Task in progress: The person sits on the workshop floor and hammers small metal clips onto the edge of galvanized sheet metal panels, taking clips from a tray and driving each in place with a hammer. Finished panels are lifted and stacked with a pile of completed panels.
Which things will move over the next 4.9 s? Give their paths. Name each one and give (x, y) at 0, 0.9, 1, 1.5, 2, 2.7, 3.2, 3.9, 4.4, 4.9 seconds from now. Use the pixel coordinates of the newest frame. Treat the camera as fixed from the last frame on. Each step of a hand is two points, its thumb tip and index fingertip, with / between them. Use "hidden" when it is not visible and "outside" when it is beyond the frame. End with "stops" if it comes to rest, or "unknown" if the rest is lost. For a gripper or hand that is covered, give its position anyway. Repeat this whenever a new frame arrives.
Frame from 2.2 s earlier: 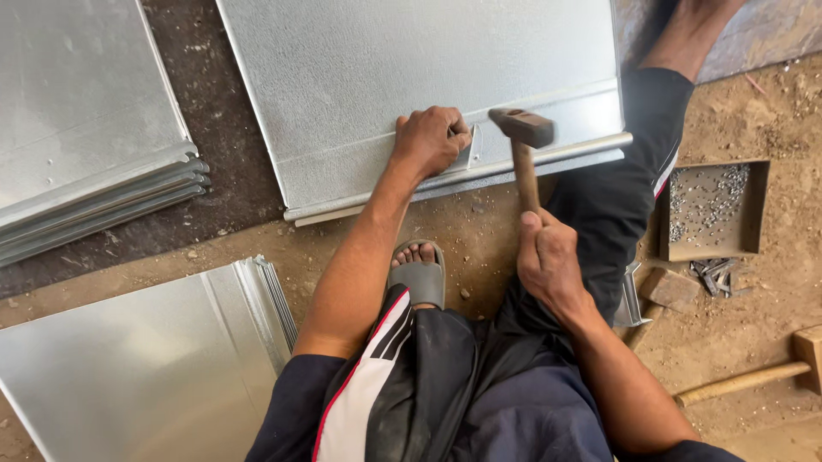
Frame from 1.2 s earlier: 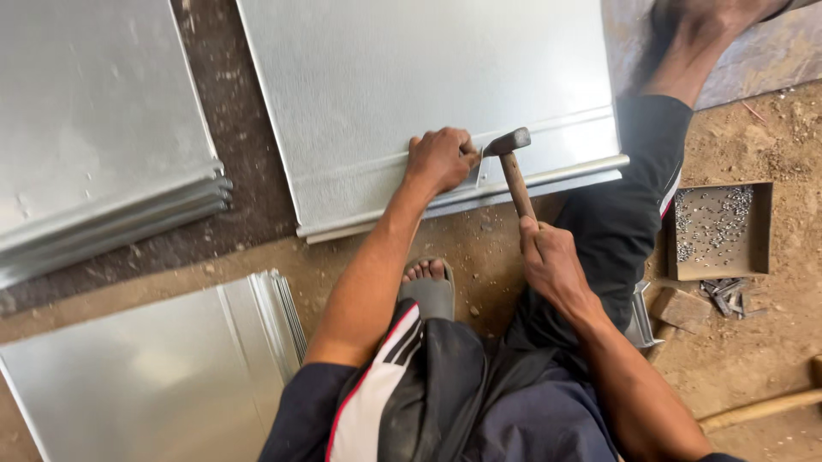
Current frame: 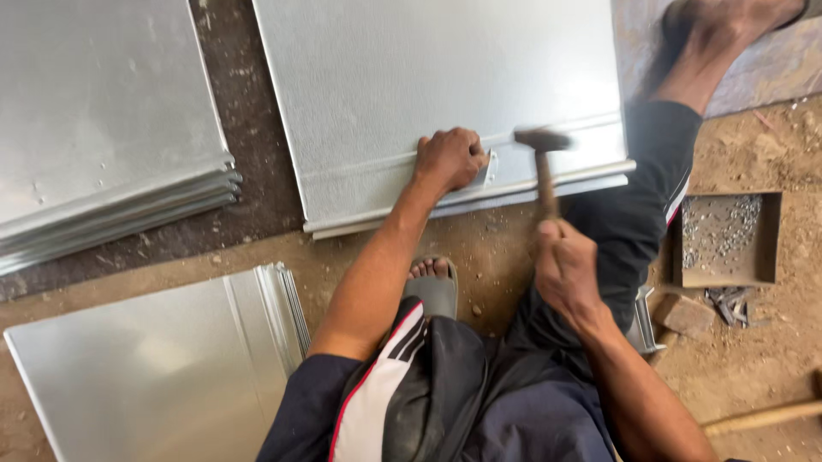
wooden-handled steel hammer: (545, 177) (577, 200) (561, 193) (544, 192) (543, 192) (544, 190) (514, 267) stops
galvanized sheet metal panel: (443, 96) (443, 96) (443, 96) (443, 96) (443, 96) (443, 96) (469, 86) (486, 81) (488, 89) (493, 91)
small folded metal clip: (483, 171) (482, 172) (481, 168) (482, 173) (481, 173) (479, 172) (473, 174) (475, 168) (520, 151) (508, 155)
left hand: (486, 163)/(479, 161) (488, 161)/(480, 162) (488, 162)/(481, 162) (486, 162)/(480, 164) (486, 164)/(480, 165) (484, 161)/(475, 151) (471, 213)/(459, 156) (476, 205)/(462, 152) (514, 191)/(505, 134) (448, 188)/(445, 183)
right hand: (544, 224)/(537, 247) (553, 235)/(543, 265) (555, 241)/(543, 268) (544, 223)/(541, 247) (544, 223)/(541, 249) (551, 229)/(547, 265) (561, 242)/(574, 226) (693, 220)/(692, 226) (747, 233)/(725, 254) (516, 226)/(517, 220)

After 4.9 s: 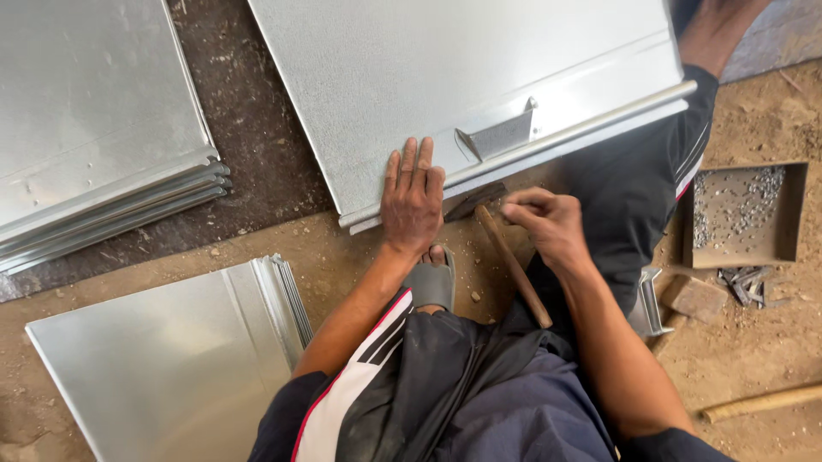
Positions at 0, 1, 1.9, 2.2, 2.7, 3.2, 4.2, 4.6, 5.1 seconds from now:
wooden-handled steel hammer: (505, 252) (505, 252) (502, 249) (510, 192) (504, 186) (499, 193) (545, 221) (556, 247) (490, 185)
galvanized sheet metal panel: (473, 71) (473, 77) (461, 75) (453, 71) stops
small folded metal clip: (498, 136) (499, 138) (504, 134) (510, 132) (512, 127) (511, 132) (507, 135) (504, 135) (507, 127)
left hand: (437, 172)/(433, 167) (431, 174)/(437, 169) (490, 121)/(487, 116) (492, 127)/(490, 121) (495, 132)/(491, 123) (493, 134)/(485, 124) (495, 132)/(485, 121) (492, 133)/(481, 119) (493, 127)/(480, 111)
right hand: (508, 209)/(509, 203) (513, 178)/(515, 166) (493, 270)/(516, 280) (523, 231)/(526, 256) (514, 227)/(520, 252) (509, 230)/(526, 259) (527, 234)/(523, 259) (511, 226)/(510, 248) (507, 216)/(507, 255)

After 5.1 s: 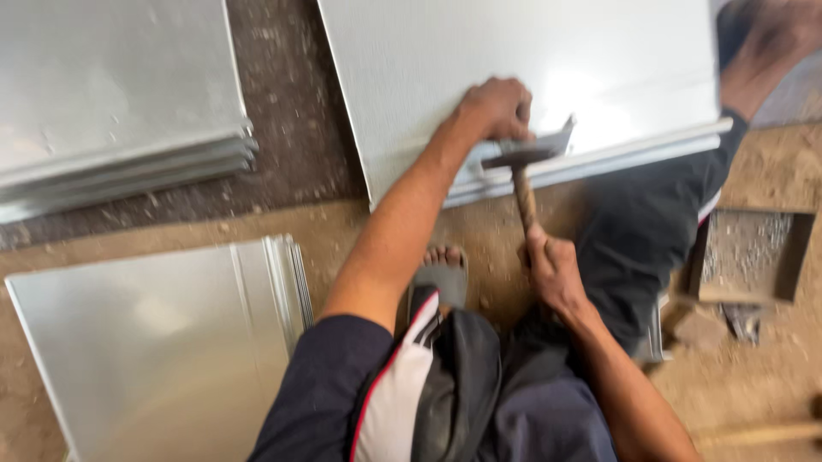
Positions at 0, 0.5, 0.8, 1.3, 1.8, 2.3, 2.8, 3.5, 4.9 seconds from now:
wooden-handled steel hammer: (524, 195) (534, 204) (533, 201) (535, 201) (515, 265) (515, 265) (515, 265) (515, 265) (539, 251)
galvanized sheet metal panel: (524, 71) (524, 71) (524, 71) (524, 71) (524, 71) (524, 71) (524, 71) (546, 79) (532, 79)
left hand: (531, 140)/(521, 122) (529, 144)/(520, 127) (527, 145)/(521, 126) (525, 145)/(517, 129) (524, 141)/(515, 129) (524, 143)/(514, 133) (493, 193)/(481, 163) (467, 187)/(486, 171) (505, 207)/(493, 181)
right hand: (539, 228)/(533, 266) (542, 238)/(548, 270) (539, 240)/(546, 267) (547, 241)/(546, 267) (565, 254)/(587, 230) (717, 214)/(725, 210) (757, 232)/(753, 232) (507, 197)/(507, 189) (518, 263)/(526, 280)

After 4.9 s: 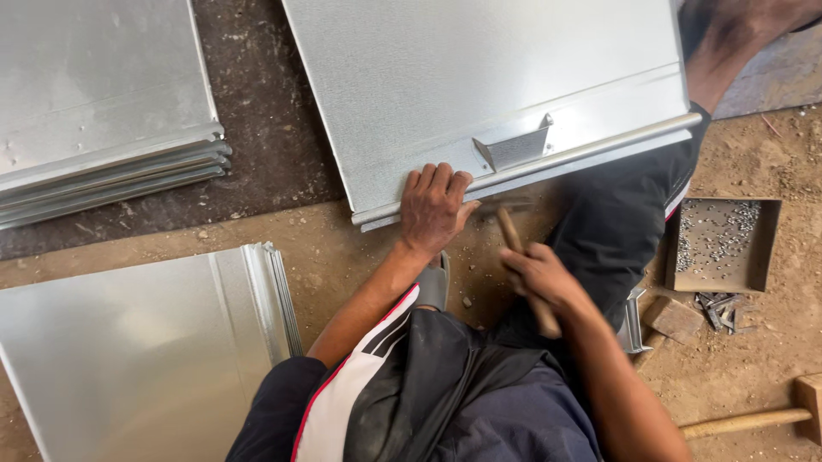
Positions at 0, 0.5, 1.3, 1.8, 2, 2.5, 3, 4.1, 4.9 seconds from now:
wooden-handled steel hammer: (516, 246) (524, 185) (519, 192) (509, 179) (533, 193) (562, 225) (577, 236) (514, 190) (497, 248)
galvanized sheet metal panel: (495, 77) (492, 84) (492, 84) (492, 84) (492, 84) (492, 84) (492, 84) (492, 84) (490, 48)
left hand: (480, 204)/(467, 179) (478, 206)/(465, 186) (479, 204)/(464, 186) (476, 204)/(464, 183) (479, 203)/(465, 183) (477, 204)/(464, 185) (479, 202)/(464, 186) (476, 204)/(463, 183) (538, 176)/(561, 129)
right hand: (496, 259)/(505, 276) (532, 221)/(530, 247) (521, 226)/(523, 242) (522, 222)/(523, 249) (548, 232)/(524, 267) (534, 240)/(525, 258) (522, 233)/(526, 250) (520, 218)/(525, 242) (483, 264)/(495, 275)

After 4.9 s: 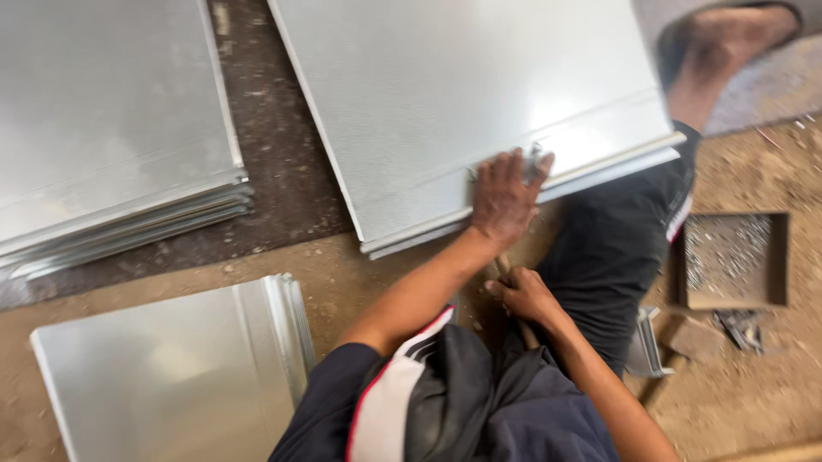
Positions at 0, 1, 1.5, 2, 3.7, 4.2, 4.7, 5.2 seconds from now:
galvanized sheet metal panel: (475, 90) outside (18, 119) (132, 90) stops
galvanized sheet metal panel: hidden hidden outside outside outside outside (499, 52) (477, 83)
left hand: (537, 201)/(552, 156) outside outside (333, 109)/(311, 101) (506, 87)/(503, 88) (546, 84)/(530, 59) (423, 162)/(402, 128) (337, 122)/(324, 109)
right hand: (491, 288)/(504, 299) (496, 273)/(515, 281) (500, 285)/(513, 286) (559, 227)/(569, 211) outside outside (624, 175)/(615, 217) (511, 226)/(505, 228)

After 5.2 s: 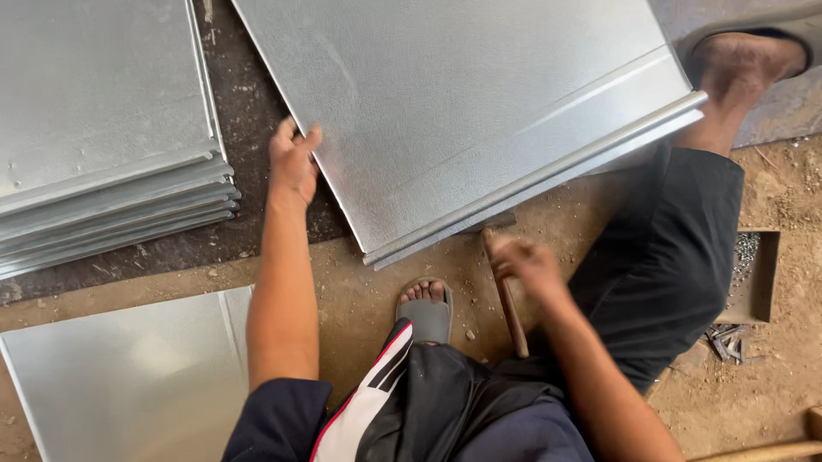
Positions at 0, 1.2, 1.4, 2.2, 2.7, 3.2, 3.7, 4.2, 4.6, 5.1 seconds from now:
galvanized sheet metal panel: (469, 96) (459, 121) stops
small folded metal clip: hidden hidden hidden (687, 257) (476, 194) (480, 183) (474, 189) stops
left hand: (321, 127)/(308, 111) (283, 198)/(265, 184) (323, 180)/(315, 165) (409, 181)/(409, 170) (443, 238)/(438, 215) (463, 190)/(462, 180) (384, 214)/(354, 184) (436, 206)/(370, 151) (438, 201)/(369, 144) (438, 198)/(366, 139)
right hand: (498, 241)/(492, 241) (717, 270)/(703, 274) (720, 344)/(707, 348) (702, 287)/(698, 281) (490, 177)/(490, 187) (492, 188)/(500, 177) (520, 178)/(567, 173) (509, 186)/(554, 191) (508, 184)/(523, 218) (501, 177)/(536, 192)

